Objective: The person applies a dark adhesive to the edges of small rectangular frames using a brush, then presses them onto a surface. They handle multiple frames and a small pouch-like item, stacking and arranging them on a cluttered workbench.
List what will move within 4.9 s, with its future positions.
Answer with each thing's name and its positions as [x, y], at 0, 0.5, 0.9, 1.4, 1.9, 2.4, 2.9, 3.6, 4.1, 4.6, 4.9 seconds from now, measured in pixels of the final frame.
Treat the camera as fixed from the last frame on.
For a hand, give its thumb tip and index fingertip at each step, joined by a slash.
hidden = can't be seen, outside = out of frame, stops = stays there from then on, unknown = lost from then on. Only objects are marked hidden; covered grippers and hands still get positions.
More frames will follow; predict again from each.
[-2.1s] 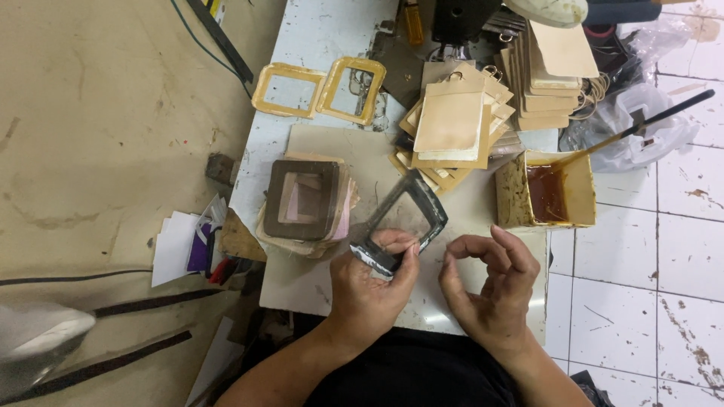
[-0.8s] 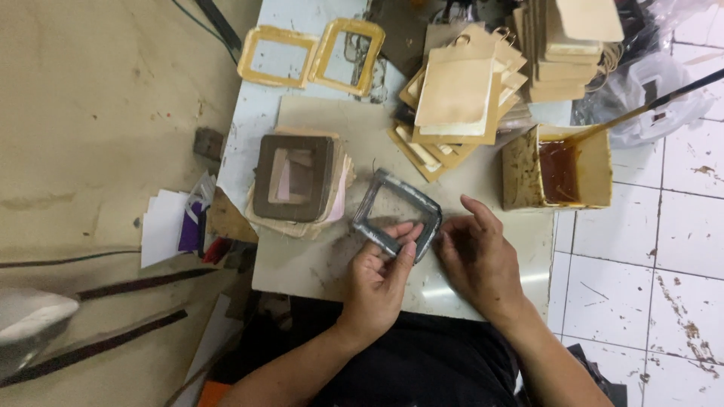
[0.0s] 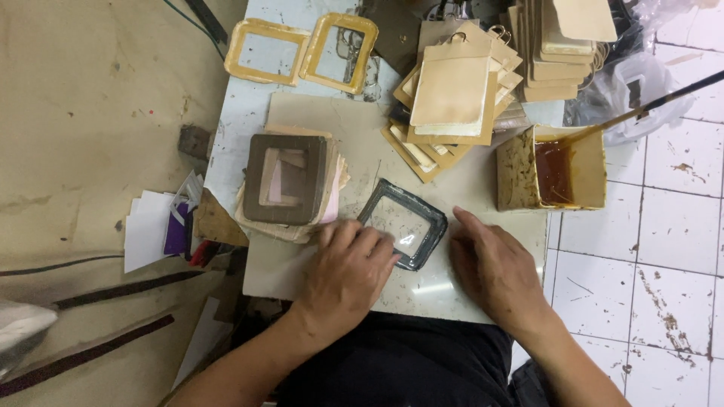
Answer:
dark grey frame with clear window: [400, 224] [397, 239] [401, 243] [401, 246] [399, 247] [399, 244] [401, 244] [403, 243] [405, 246] [402, 249] [400, 249]
left hand: [398, 261]/[392, 243] [386, 263]/[378, 243] [385, 256]/[375, 236] [386, 257]/[371, 225] [387, 257]/[371, 219] [387, 255]/[372, 211] [387, 255]/[368, 208] [388, 256]/[368, 208] [386, 255]/[373, 207] [385, 259]/[371, 200] [384, 260]/[380, 226]
right hand: [454, 248]/[459, 212] [546, 246]/[573, 179] [540, 225]/[551, 168] [519, 319]/[514, 296] [460, 237]/[435, 223] [463, 252]/[437, 238] [462, 255]/[436, 239] [463, 284]/[440, 253] [457, 295]/[439, 268] [450, 297]/[433, 279] [530, 268]/[544, 246]

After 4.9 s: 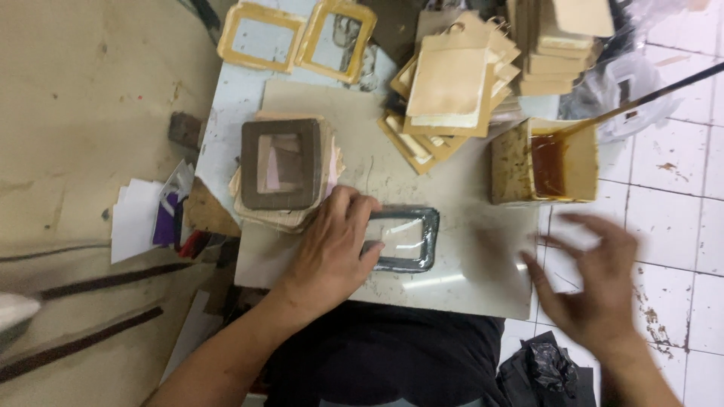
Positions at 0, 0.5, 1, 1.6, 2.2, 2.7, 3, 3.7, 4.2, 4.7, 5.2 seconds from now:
dark grey frame with clear window: [397, 237] [388, 227] [394, 232] [392, 236] [392, 233] [392, 226] [363, 171] outside outside stops
brown frame with clear window: [281, 164] [281, 164] [281, 164] [281, 164] [281, 164] [281, 164] [281, 164] [281, 164] [293, 171] [200, 145] [448, 96]
left hand: [380, 249]/[377, 214] [393, 251]/[363, 182] [396, 236]/[369, 188] [385, 239]/[365, 196] [389, 235]/[369, 195] [387, 229]/[364, 175] [344, 176]/[326, 127] outside [294, 161]/[279, 124] [188, 111]/[192, 94] [394, 59]/[389, 41]
right hand: [527, 255]/[540, 233] [533, 215]/[544, 156] [523, 284]/[516, 259] [441, 233]/[416, 214] [445, 284]/[422, 254] [439, 283]/[419, 265] [472, 257]/[453, 234] [451, 237]/[461, 204] [442, 249]/[454, 214] [443, 250]/[452, 215] [448, 258]/[458, 227]

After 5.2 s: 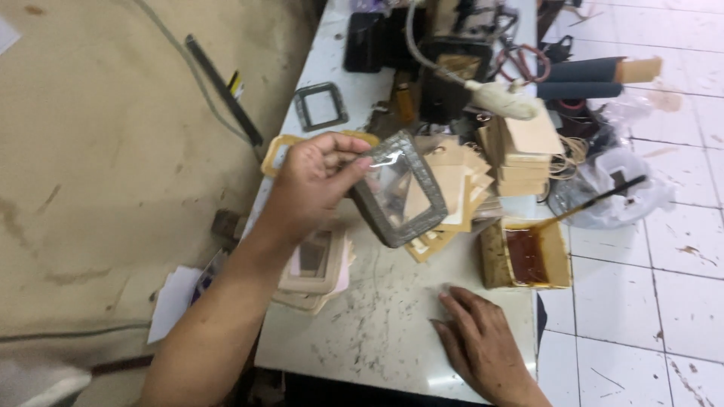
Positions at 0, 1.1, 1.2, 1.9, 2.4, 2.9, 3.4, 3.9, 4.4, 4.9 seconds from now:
brown frame with clear window: [398, 189] outside outside hidden hidden hidden hidden hidden hidden hidden
bunch of beige frames with clear windows: [313, 260] [313, 260] [313, 260] [313, 260] [311, 266] [310, 267] [297, 256] [305, 261] [291, 246] [285, 237]
left hand: [372, 162]/[369, 151] outside outside [307, 239]/[302, 210] [312, 261]/[308, 231] [310, 268]/[309, 232] [294, 244]/[308, 224] [301, 265]/[306, 229] [287, 246]/[299, 233] [280, 236]/[290, 226]
right hand: [438, 328]/[443, 297] [444, 324]/[450, 295] [446, 323]/[453, 294] [440, 337]/[441, 313] [437, 340]/[440, 314] [437, 340]/[438, 315] [435, 342]/[436, 316] stops

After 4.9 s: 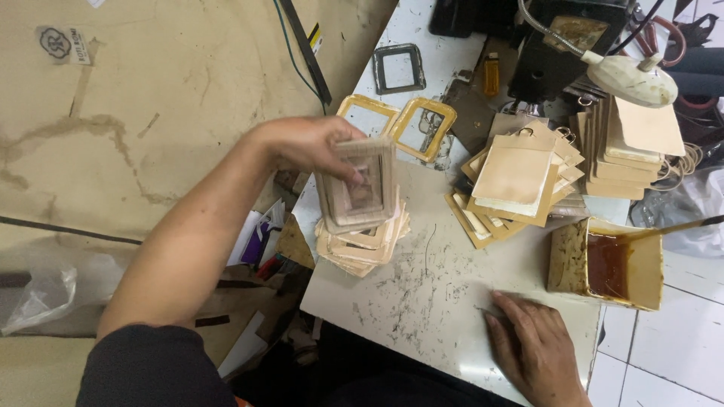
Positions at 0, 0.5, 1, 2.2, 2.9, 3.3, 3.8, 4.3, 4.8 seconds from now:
bunch of beige frames with clear windows: [359, 184] [385, 158] [366, 192] [367, 219] [345, 206] [363, 198] [364, 79] outside outside
left hand: [356, 182]/[365, 174] [377, 157]/[392, 145] [368, 191]/[369, 177] [369, 217]/[379, 210] [336, 193]/[356, 182] [363, 189]/[369, 181] [347, 58]/[357, 38] outside outside
right hand: [488, 322]/[497, 296] [488, 325]/[496, 297] [486, 323]/[492, 299] [489, 323]/[496, 297] [488, 321]/[495, 298] [489, 320]/[495, 294] [486, 324]/[491, 299] [470, 320]/[475, 298] [476, 323]/[475, 299]

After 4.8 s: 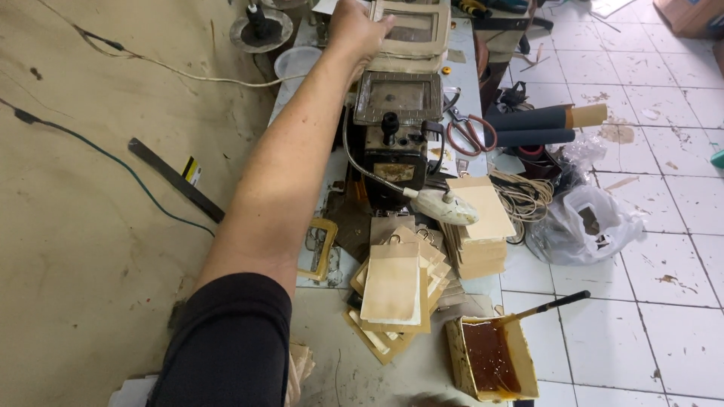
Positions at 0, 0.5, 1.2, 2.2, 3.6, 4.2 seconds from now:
tan frame with yellow back and clear window: [272, 374] [272, 374] [280, 337] [377, 392] [375, 388] [379, 382]
right hand: [430, 406]/[422, 381] outside/[423, 386] [504, 371]/[506, 309] [527, 370]/[523, 333] [427, 388]/[401, 371] outside

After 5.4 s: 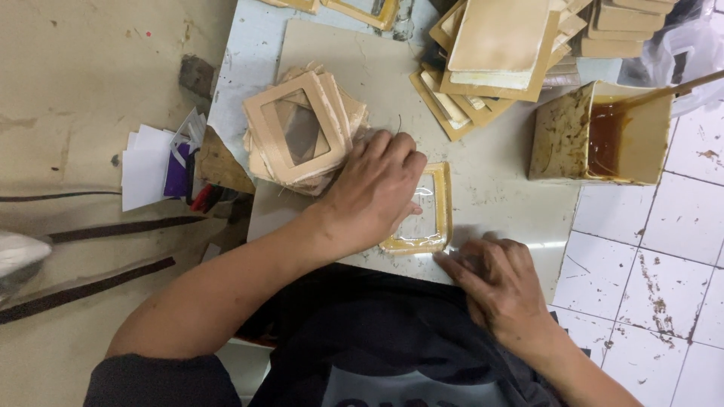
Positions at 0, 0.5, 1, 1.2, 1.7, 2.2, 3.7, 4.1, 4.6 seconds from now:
tan frame with yellow back and clear window: [415, 208] [435, 209] [424, 198] [421, 195] [419, 200] [422, 200] [418, 208] stops
left hand: [417, 209]/[413, 170] [436, 201]/[422, 194] [417, 194]/[406, 166] [418, 197]/[400, 166] [406, 199]/[400, 161] [405, 200]/[398, 167] [411, 214]/[400, 165] [416, 214]/[402, 165] [413, 211]/[394, 151]
right hand: [471, 274]/[446, 256] [587, 217]/[628, 140] [634, 207]/[644, 167] [612, 243]/[617, 224] [482, 196]/[458, 177] [482, 226]/[456, 210] [469, 241]/[445, 216] [476, 272]/[450, 245] [471, 276]/[451, 247]

